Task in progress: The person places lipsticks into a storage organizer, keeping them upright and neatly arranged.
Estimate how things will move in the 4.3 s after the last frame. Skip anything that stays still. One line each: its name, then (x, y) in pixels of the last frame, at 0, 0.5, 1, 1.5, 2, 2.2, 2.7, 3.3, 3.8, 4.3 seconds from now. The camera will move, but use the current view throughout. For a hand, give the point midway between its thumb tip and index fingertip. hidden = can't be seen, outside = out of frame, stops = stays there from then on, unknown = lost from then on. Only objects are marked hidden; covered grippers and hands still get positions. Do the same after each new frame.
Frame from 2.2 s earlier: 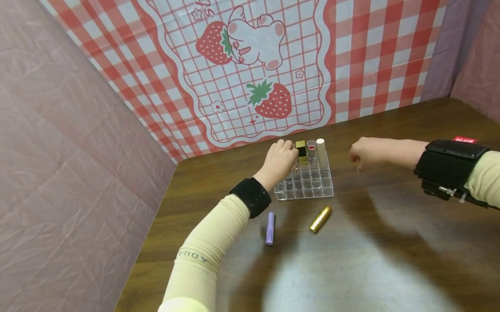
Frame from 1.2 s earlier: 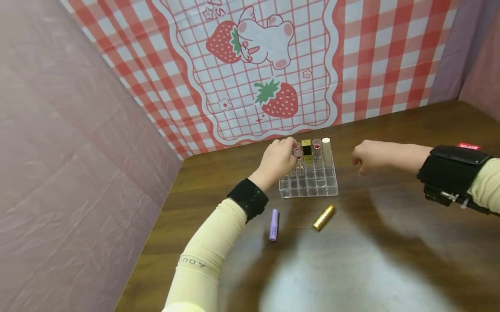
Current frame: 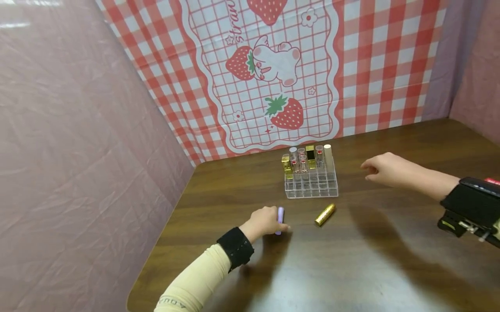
purple lipstick: (280, 219) (288, 216) (290, 183) (299, 159) (306, 158) (308, 157) (337, 156) (335, 155) (329, 154) (315, 157)
left hand: (286, 224) (281, 222) (286, 182) (301, 150) (311, 147) (313, 148) (329, 146) (328, 151) (316, 161) (307, 174)
right hand: (366, 173) (373, 174) (373, 175) (375, 174) (376, 175) (377, 175) (350, 160) (347, 159) (342, 152) (317, 153)

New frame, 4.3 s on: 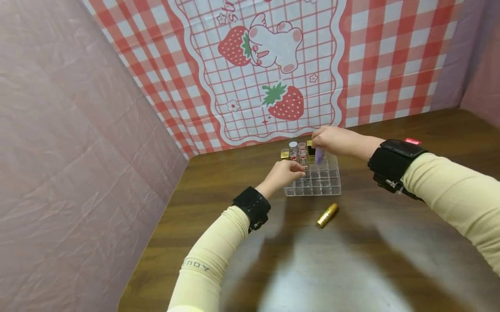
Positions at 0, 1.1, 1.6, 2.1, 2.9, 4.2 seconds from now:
purple lipstick: (319, 153) (314, 164) stops
gold bullet-shaped lipstick: (327, 215) (327, 215) (327, 215) (327, 215) (326, 215) (323, 146)
left hand: (309, 172) (307, 180) (308, 181) (304, 185) (300, 190) (304, 189)
right hand: (320, 149) (316, 159) (316, 148) (332, 176) (334, 213) (325, 140)

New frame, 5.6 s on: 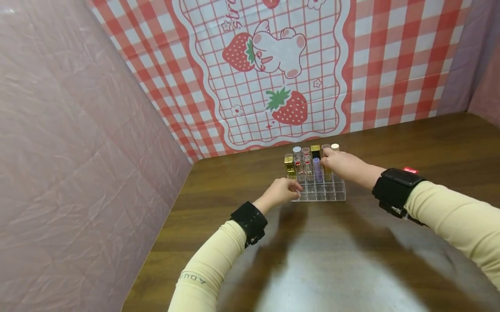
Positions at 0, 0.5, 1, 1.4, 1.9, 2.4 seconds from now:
left hand: (305, 193) (301, 189) (284, 170) (272, 174) (271, 179) (267, 187)

